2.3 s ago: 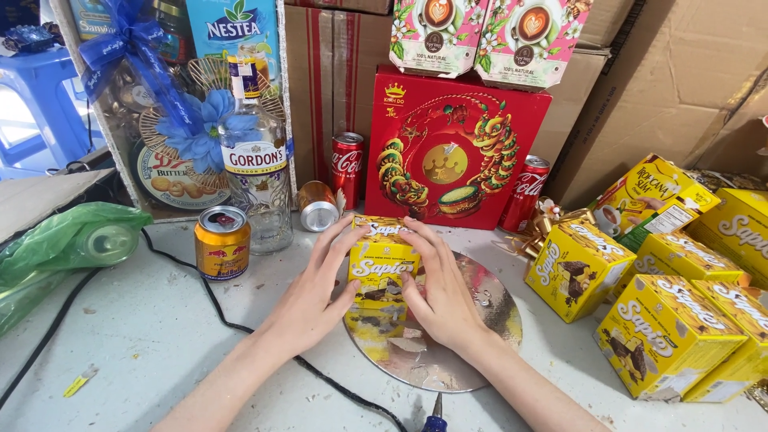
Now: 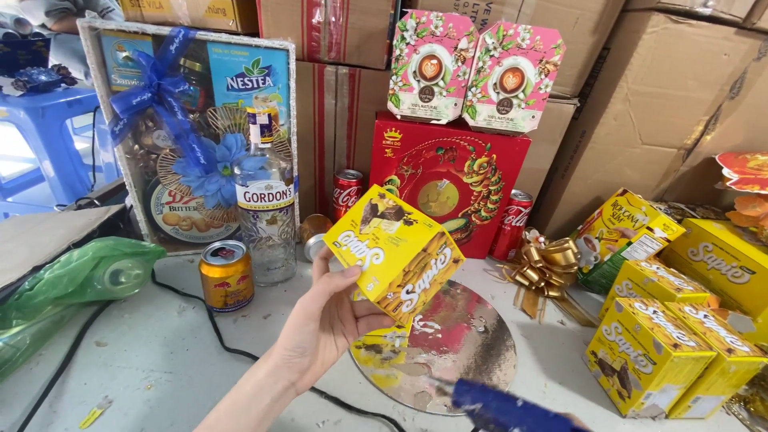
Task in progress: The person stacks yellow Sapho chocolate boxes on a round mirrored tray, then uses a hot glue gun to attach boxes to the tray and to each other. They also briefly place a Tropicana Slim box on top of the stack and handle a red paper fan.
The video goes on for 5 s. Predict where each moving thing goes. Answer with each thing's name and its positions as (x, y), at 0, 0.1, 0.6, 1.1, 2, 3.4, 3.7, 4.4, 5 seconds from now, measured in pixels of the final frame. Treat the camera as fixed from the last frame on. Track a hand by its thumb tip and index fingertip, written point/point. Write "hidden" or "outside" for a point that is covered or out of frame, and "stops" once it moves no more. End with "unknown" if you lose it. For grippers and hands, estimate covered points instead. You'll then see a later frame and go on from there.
yellow Sapho chocolate box: (395, 253) (398, 256) (412, 271) (419, 277) (411, 271) (402, 259) (398, 258) (452, 297) (465, 286)
blue hot glue gun: (510, 410) (535, 392) (532, 383) (534, 380) (538, 381) hidden hidden hidden hidden
left hand: (356, 271)/(347, 252) (360, 272)/(351, 252) (375, 285)/(366, 258) (383, 290)/(373, 258) (374, 284)/(366, 259) (361, 274)/(356, 249) (365, 278)/(348, 231) (416, 340)/(395, 250) (375, 309)/(383, 255)
right hand: (580, 431)/(568, 420) (575, 427)/(563, 416) (500, 408)/(516, 366) (485, 391)/(512, 375) (501, 393)/(528, 382) unknown

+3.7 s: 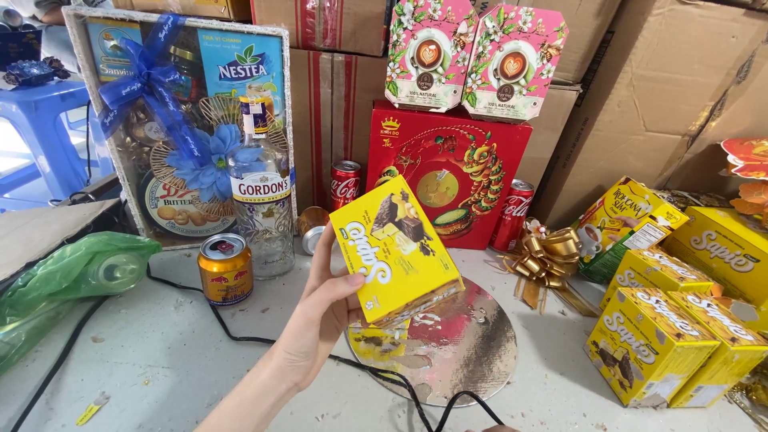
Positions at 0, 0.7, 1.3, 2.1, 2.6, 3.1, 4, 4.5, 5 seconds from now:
yellow Sapho chocolate box: (395, 252) (450, 292) (465, 281) (447, 287) stops
left hand: (359, 274)/(342, 226) (411, 337)/(390, 245) (371, 305)/(378, 249) (375, 313)/(380, 257) stops
right hand: outside (483, 289)/(460, 231) (488, 282)/(478, 241) (469, 289)/(460, 248) (464, 291)/(459, 243) (467, 293)/(458, 255) stops

